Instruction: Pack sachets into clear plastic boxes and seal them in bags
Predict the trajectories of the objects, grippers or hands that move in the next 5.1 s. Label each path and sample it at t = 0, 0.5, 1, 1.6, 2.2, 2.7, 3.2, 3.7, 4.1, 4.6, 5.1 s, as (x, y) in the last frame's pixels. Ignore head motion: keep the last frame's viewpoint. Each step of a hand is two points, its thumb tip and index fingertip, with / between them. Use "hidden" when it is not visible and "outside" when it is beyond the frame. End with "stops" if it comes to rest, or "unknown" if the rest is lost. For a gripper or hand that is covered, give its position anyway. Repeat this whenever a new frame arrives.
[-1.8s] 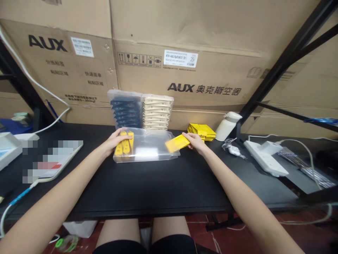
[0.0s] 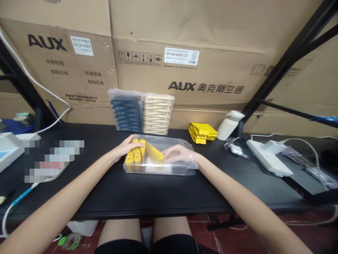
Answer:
clear plastic box: (160, 155) (163, 162) (163, 163) (148, 152) (147, 152) (147, 152) (147, 152) (147, 152) (147, 152) (148, 152) (152, 155)
yellow sachet: (154, 154) (147, 147) (146, 148) hidden hidden hidden hidden hidden hidden hidden hidden
yellow sachet: hidden hidden hidden (198, 128) (202, 128) (189, 145) (184, 147) (181, 153) (172, 148) (168, 153) (158, 156)
left hand: (145, 144)/(142, 139) (151, 148)/(146, 141) (151, 151)/(147, 142) (139, 142)/(135, 137) (139, 142)/(135, 137) (139, 142)/(135, 138) (139, 142)/(135, 137) (139, 142)/(135, 137) (139, 141)/(135, 137) (139, 141)/(135, 137) (142, 143)/(139, 138)
right hand: (169, 162)/(163, 158) (166, 171)/(151, 160) (163, 171)/(150, 162) (195, 130)/(194, 129) (202, 127)/(204, 125) (188, 130)/(197, 138) (186, 140)/(186, 140) (186, 145)/(182, 142) (181, 145)/(178, 142) (178, 153)/(171, 147) (171, 151)/(163, 143)

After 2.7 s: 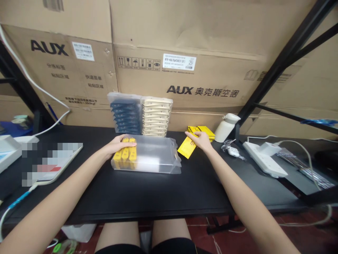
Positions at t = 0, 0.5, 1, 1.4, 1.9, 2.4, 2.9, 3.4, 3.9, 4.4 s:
clear plastic box: (146, 154) (146, 154) (146, 154) (146, 154) (147, 154) (151, 157) (153, 157) (156, 160) (160, 164) (162, 165)
yellow sachet: (187, 147) (182, 150) (180, 155) (171, 150) (166, 155) (157, 158) (160, 158) (159, 155) (154, 159) (150, 150)
left hand: (138, 144)/(134, 140) (138, 144)/(134, 139) (138, 144)/(134, 139) (138, 144)/(134, 139) (138, 144)/(134, 139) (141, 146)/(138, 140) (142, 146)/(139, 141) (145, 148)/(141, 142) (149, 151)/(145, 144) (151, 154)/(147, 145)
right hand: (186, 133)/(195, 140) (184, 142)/(184, 142) (184, 147)/(181, 144) (179, 147)/(177, 144) (177, 155)/(169, 149) (170, 153)/(162, 145) (167, 151)/(161, 152) (166, 147)/(158, 154) (157, 159)/(152, 155) (157, 159)/(151, 154)

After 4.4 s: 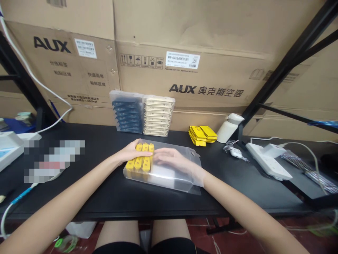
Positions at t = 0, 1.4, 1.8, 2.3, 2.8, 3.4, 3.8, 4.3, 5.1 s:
clear plastic box: (163, 164) (148, 152) (148, 152) (148, 152) (148, 152) (148, 152) (148, 152) (154, 156) (159, 161)
yellow sachet: (199, 132) (197, 132) (202, 125) (190, 139) (178, 149) (168, 154) (165, 153) (154, 158) (150, 162)
left hand: (153, 153)/(148, 144) (140, 142)/(130, 131) (140, 142)/(130, 131) (141, 142)/(130, 131) (140, 142)/(130, 130) (140, 142)/(130, 131) (140, 142)/(130, 131) (146, 146)/(136, 133) (151, 149)/(140, 135)
right hand: (159, 158)/(153, 153) (198, 135)/(197, 134) (208, 127)/(206, 126) (196, 131)/(202, 131) (183, 143)/(184, 143) (180, 152)/(175, 149) (175, 149)/(171, 151) (167, 151)/(163, 154) (160, 162)/(151, 156)

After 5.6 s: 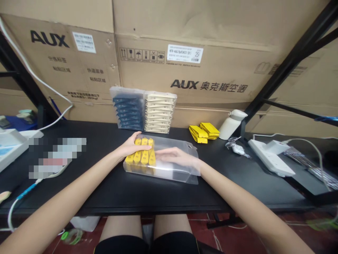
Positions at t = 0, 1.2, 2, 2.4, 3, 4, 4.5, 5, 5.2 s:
clear plastic box: (161, 158) (153, 149) stops
yellow sachet: (199, 131) (198, 130) (196, 130) (198, 126) (189, 131) (182, 147) (182, 153) (179, 154) (179, 155)
left hand: (152, 146)/(142, 132) (145, 138)/(132, 128) stops
right hand: (162, 160)/(153, 154) (198, 132)/(200, 125) (195, 136)/(195, 133) (197, 128)/(201, 122) (195, 125)/(199, 130) (182, 143)/(181, 140) (184, 150)/(177, 144) (181, 149)/(176, 145) (182, 146)/(176, 143)

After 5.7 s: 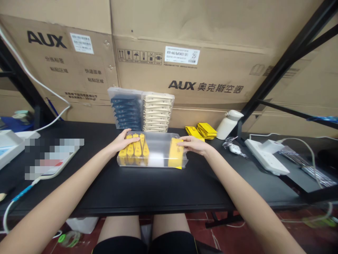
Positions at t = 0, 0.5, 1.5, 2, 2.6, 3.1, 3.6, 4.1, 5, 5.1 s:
clear plastic box: (151, 150) (151, 150) (160, 158) (150, 147) stops
yellow sachet: (176, 153) (169, 153) (155, 149) hidden hidden hidden hidden hidden hidden hidden
yellow sachet: (193, 131) (193, 131) (193, 131) (193, 131) (191, 130) (188, 130) (189, 129) (184, 142) (172, 150) (171, 149)
left hand: (141, 137)/(132, 129) (142, 137)/(133, 129) (149, 142)/(141, 133) (139, 135)/(130, 128) stops
right hand: (177, 144)/(174, 143) (175, 151)/(168, 139) (162, 153)/(156, 146) (183, 136)/(181, 135) (192, 136)/(191, 133) (189, 133)/(191, 129) (196, 125)/(196, 129) (187, 136)/(185, 135) (177, 143)/(176, 142) (177, 141)/(177, 142)

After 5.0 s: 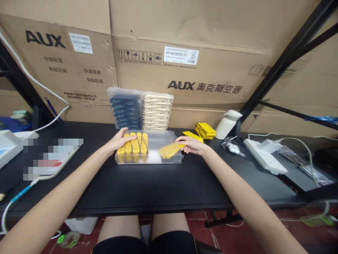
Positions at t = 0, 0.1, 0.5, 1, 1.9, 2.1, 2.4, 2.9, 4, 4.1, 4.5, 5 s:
clear plastic box: (148, 147) (149, 147) (149, 147) (150, 150) (156, 155) (153, 151) (147, 145) stops
yellow sachet: (171, 150) (170, 149) (162, 145) (157, 153) (153, 155) (153, 152) hidden hidden hidden hidden hidden hidden
yellow sachet: (193, 135) (193, 135) (193, 135) (193, 135) (193, 135) (193, 135) (191, 135) (190, 135) (181, 143) (181, 142) (185, 139) (182, 148)
left hand: (138, 135)/(129, 128) (138, 135)/(129, 128) (138, 135)/(129, 128) (140, 137)/(132, 129) (143, 139)/(136, 131) (141, 137)/(134, 129) (135, 134)/(127, 127) stops
right hand: (177, 143)/(176, 142) (176, 141)/(176, 142) (177, 148)/(170, 144) (172, 146)/(167, 150) (164, 154)/(155, 149) (168, 148)/(161, 145) (184, 135)/(182, 134) (190, 137)/(191, 132) (181, 147)/(179, 138) (182, 147)/(179, 138) (185, 132)/(181, 138) (183, 149)/(178, 149)

